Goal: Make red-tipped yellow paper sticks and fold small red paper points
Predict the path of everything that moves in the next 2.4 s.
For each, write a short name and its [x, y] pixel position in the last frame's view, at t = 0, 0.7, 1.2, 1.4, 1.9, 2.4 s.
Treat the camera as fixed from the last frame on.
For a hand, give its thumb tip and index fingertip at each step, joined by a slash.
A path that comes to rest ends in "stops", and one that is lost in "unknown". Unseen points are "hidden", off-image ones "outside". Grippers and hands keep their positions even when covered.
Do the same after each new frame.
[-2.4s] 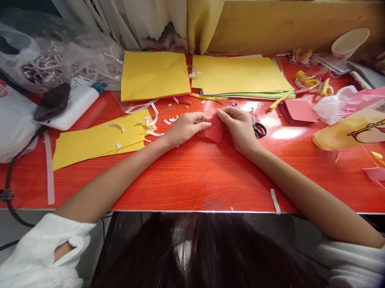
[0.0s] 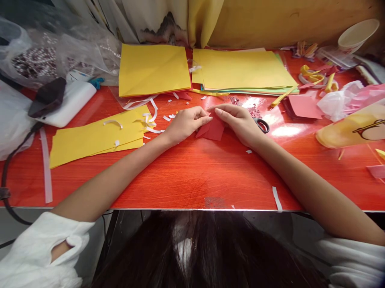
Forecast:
right hand: [216, 112]/[210, 114] [215, 112]/[217, 119] [215, 114]/[217, 118] [214, 113]/[217, 120] [215, 110]/[220, 124] [220, 104]/[223, 119]

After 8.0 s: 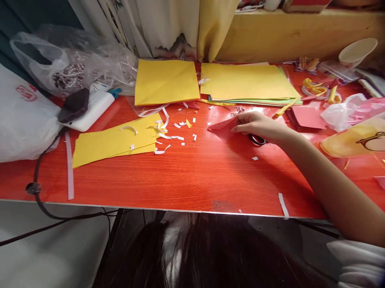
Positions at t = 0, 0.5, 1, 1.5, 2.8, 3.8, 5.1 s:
small red folded paper: [224, 126] [223, 127] [222, 128] [220, 134] [229, 122] [227, 127] [222, 140]
right hand: [230, 129]/[231, 129] [228, 127]/[240, 133] [229, 127]/[239, 134] [227, 131]/[238, 137] [228, 126]/[225, 124] [229, 121]/[228, 122] [223, 133]/[221, 134]

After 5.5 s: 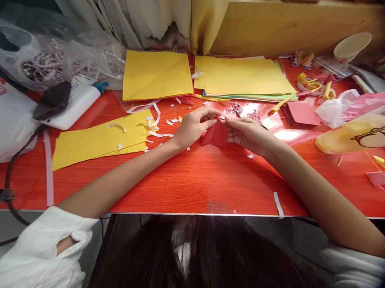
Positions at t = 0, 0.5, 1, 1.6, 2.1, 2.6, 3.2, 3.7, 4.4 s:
small red folded paper: [216, 134] [214, 138] [212, 140] [213, 141] stops
left hand: [216, 122]/[224, 116] [219, 124]/[227, 120] [220, 120]/[222, 121] [218, 121]/[222, 118] [222, 122]/[215, 129] [219, 121]/[215, 128] [221, 120]/[213, 129] [212, 114]/[214, 122] [210, 109]/[209, 123]
right hand: [223, 119]/[218, 127] [218, 130]/[219, 133] [213, 133]/[217, 137] [212, 134]/[219, 140] [211, 135]/[220, 142] [212, 136]/[221, 142] [213, 132]/[225, 141] [213, 134]/[221, 141] [212, 136]/[222, 140]

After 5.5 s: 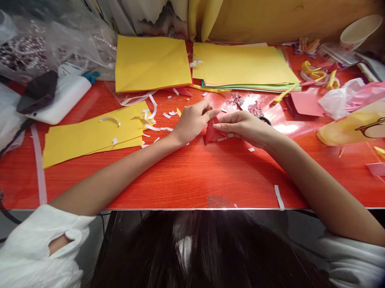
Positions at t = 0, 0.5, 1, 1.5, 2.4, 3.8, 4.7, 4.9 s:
small red folded paper: [213, 132] [213, 135] [216, 132] [224, 133] [219, 130] [214, 135] [211, 129] [213, 119]
right hand: [214, 125]/[222, 134] [211, 127]/[227, 135] [212, 127]/[228, 133] [219, 129]/[235, 132] [215, 125]/[227, 130] [211, 129]/[224, 137] [213, 131]/[214, 133] [213, 128]/[214, 131]

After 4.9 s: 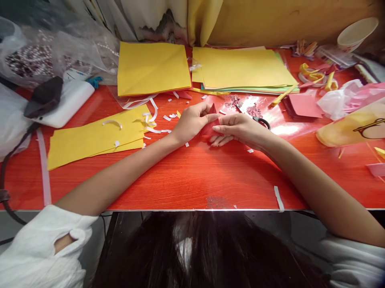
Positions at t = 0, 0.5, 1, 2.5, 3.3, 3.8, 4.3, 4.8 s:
small red folded paper: [212, 122] [217, 114] [226, 103] [221, 102] [219, 106] stops
left hand: [219, 116]/[210, 120] [221, 112]/[213, 114] [219, 121]/[226, 114] [217, 112]/[216, 113] [218, 110]/[213, 113] [219, 110]/[213, 114] [219, 107]/[210, 109] [221, 113]/[209, 121]
right hand: [213, 130]/[213, 133] [216, 125]/[220, 130] [230, 102]/[228, 115] [222, 116]/[220, 113] [218, 121]/[215, 115] [219, 121]/[215, 115] [218, 119]/[217, 115] [218, 120]/[224, 113]

